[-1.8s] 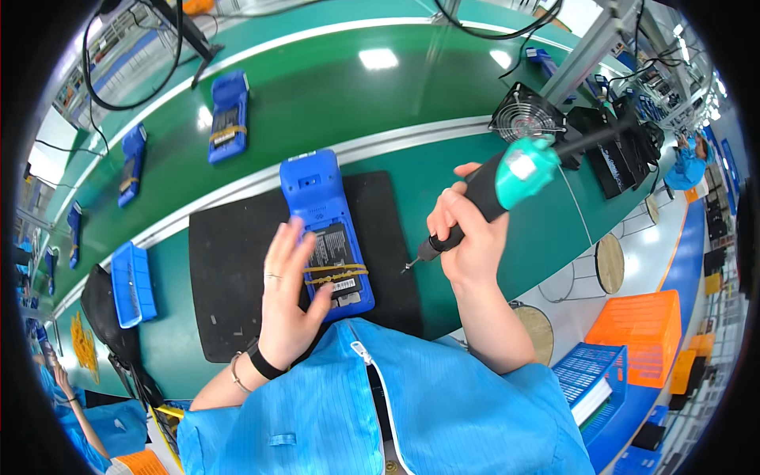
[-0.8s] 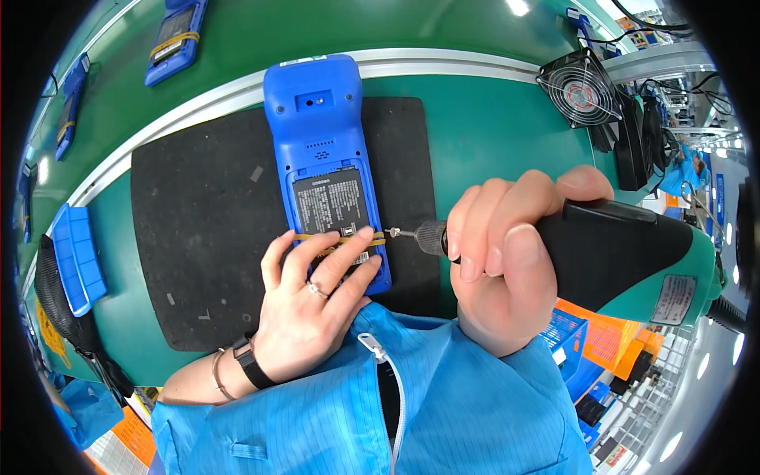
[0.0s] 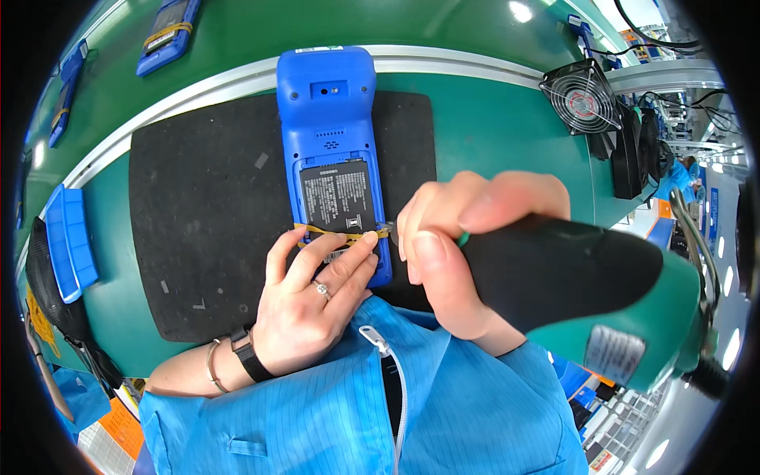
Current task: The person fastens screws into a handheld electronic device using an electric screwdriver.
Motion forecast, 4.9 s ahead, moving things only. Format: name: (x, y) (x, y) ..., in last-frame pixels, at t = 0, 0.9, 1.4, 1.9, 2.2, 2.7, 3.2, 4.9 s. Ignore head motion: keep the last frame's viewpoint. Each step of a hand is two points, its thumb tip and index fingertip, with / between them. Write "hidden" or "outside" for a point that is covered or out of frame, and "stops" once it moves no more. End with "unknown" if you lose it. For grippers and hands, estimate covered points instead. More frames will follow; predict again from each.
teal and black electric screwdriver: (576, 291) (582, 341) (579, 334) (554, 364) (559, 354) (619, 321) (588, 242) (535, 344)
right hand: (429, 234)/(478, 196) (486, 328)/(537, 264) (454, 317)/(502, 284) (415, 333)/(449, 338) (446, 325)/(496, 307) (543, 319)/(611, 209) (431, 231)/(483, 90) (363, 301)/(445, 217)

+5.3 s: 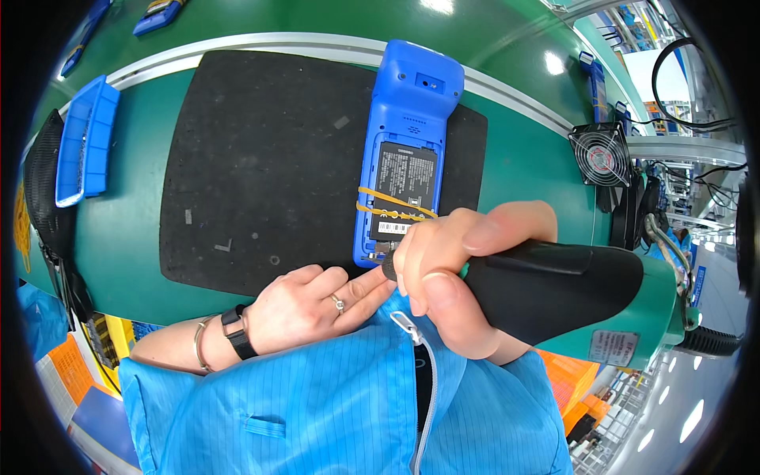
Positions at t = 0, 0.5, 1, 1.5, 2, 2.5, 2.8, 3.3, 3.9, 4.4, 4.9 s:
teal and black electric screwdriver: (564, 297) (533, 343) (633, 294) (593, 193) (569, 180) (541, 155) (534, 139) (538, 144) (543, 137) (562, 159) (531, 140)
blue handheld terminal with twisted rubber band: (407, 154) (407, 154) (407, 154) (407, 154) (449, 140) (489, 97) outside outside hidden hidden hidden
left hand: (347, 301)/(382, 287) (346, 304)/(378, 290) (343, 296)/(383, 280) (319, 261)/(350, 244) (401, 231)/(435, 155) (360, 157)/(383, 64) outside (369, 4)/outside (333, 250)/(378, 219) (380, 244)/(409, 192) (406, 232)/(437, 200)
right hand: (421, 291)/(476, 246) (377, 305)/(402, 293) (552, 275)/(603, 222) (559, 168)/(575, 152) (539, 158)/(555, 148) (517, 146)/(529, 138) (518, 137)/(521, 129) (521, 138)/(521, 132) (519, 132)/(521, 129) (549, 146)/(555, 132) (517, 141)/(541, 120)

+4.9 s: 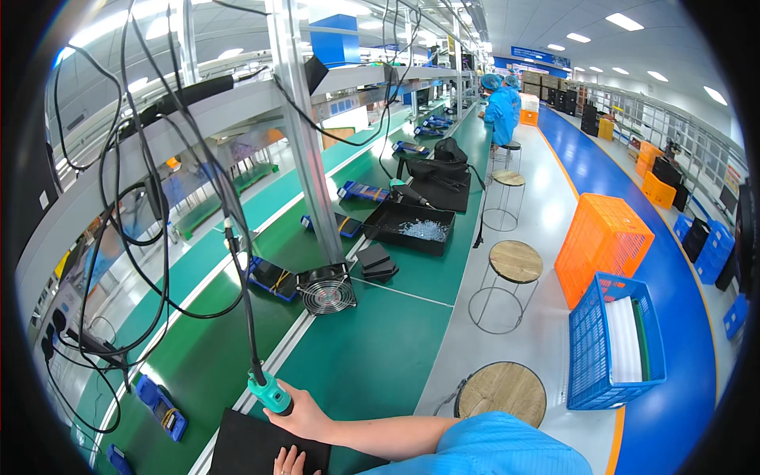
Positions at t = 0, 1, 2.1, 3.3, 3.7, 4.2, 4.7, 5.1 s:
teal and black electric screwdriver: (272, 397) (272, 396) (271, 395) (297, 357) (279, 374) (278, 376) (277, 378) (290, 380)
right hand: (267, 410)/(264, 383) (267, 411)/(265, 385) (267, 411)/(265, 385) (278, 382)/(278, 369) (268, 396)/(272, 386) (268, 398)/(271, 386) (268, 395)/(271, 372) (276, 394)/(281, 374)

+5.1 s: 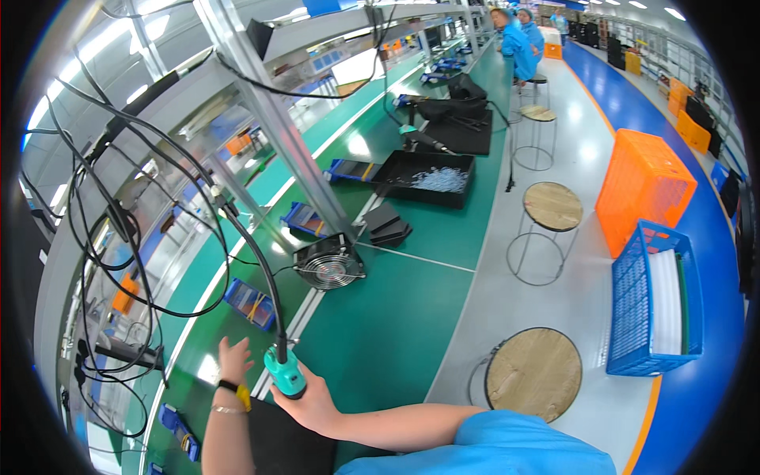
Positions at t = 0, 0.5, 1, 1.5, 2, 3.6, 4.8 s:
teal and black electric screwdriver: (286, 374) (296, 399) (302, 378) (307, 372) (313, 408) (237, 437) (238, 440)
blue handheld terminal with two yellow bands: (251, 304) (232, 297) (216, 360) (258, 451) (272, 444) stops
left hand: (243, 341)/(226, 336) (276, 299)/(234, 296) (216, 365)/(223, 359) (280, 471)/(247, 456) outside/(291, 462) outside/(302, 457) outside/(301, 456)
right hand: (273, 390)/(277, 369) (274, 412)/(274, 393) (282, 395)/(282, 381) (287, 390)/(283, 373) (303, 423)/(288, 404) (251, 447)/(235, 417) (253, 451)/(239, 427)

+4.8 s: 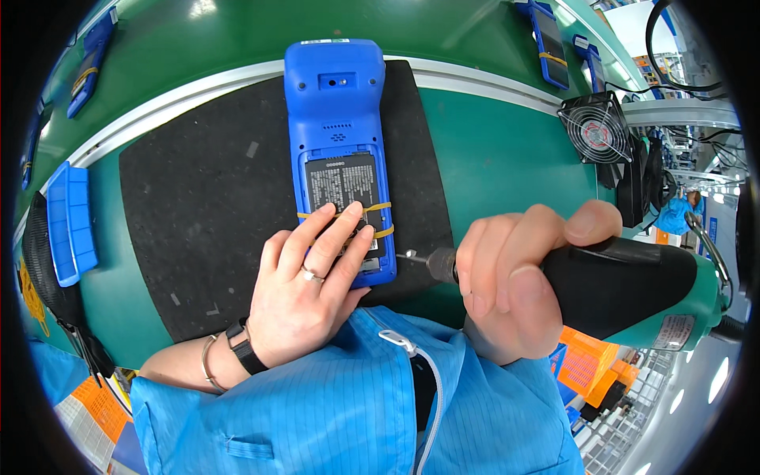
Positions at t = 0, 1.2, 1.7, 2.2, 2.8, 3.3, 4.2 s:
teal and black electric screwdriver: (612, 291) (566, 338) (606, 304) (616, 310) (537, 217) (498, 301) (447, 393)
left hand: (346, 291)/(365, 234) (343, 288)/(361, 232) (352, 299)/(359, 244) (313, 290)/(300, 282) (270, 313)/(279, 285) (334, 316)/(355, 289) (334, 329)/(348, 309)
right hand: (523, 285)/(580, 217) (458, 346)/(519, 322) (522, 307)/(569, 252) (505, 302)/(573, 206) (312, 215)/(341, 105) (292, 249)/(285, 182) (282, 309)/(257, 271)

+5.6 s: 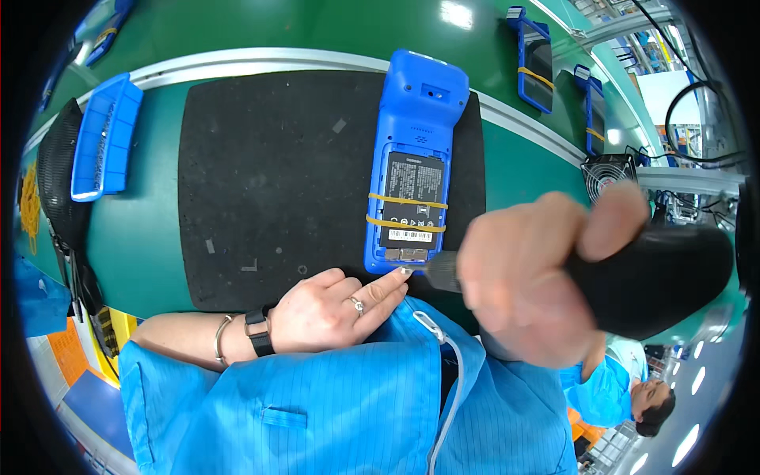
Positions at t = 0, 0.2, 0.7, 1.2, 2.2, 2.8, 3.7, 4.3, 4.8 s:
teal and black electric screwdriver: (629, 283) (694, 357) (690, 383) (694, 352) (713, 341) (674, 277) (612, 205) (603, 263) (639, 267)
blue handheld terminal with two yellow bands: (414, 164) (414, 164) (428, 154) (369, 71) outside stops
blue handheld terminal with yellow band: (534, 63) (534, 63) (534, 63) (534, 63) (494, 25) (413, 173) (410, 164) stops
left hand: (369, 306)/(394, 289) (375, 291)/(404, 258) (413, 237)/(446, 177) (346, 142)/(358, 52) (489, 50)/outside (374, 220)/(362, 135) unknown
right hand: (511, 297)/(582, 236) (683, 357)/(720, 323) (690, 376)/(705, 362) (692, 339)/(706, 325) (705, 332)/(715, 306) (609, 232)/(652, 196) (516, 196)/(554, 145) (490, 231)/(533, 201) (577, 242)/(605, 220)

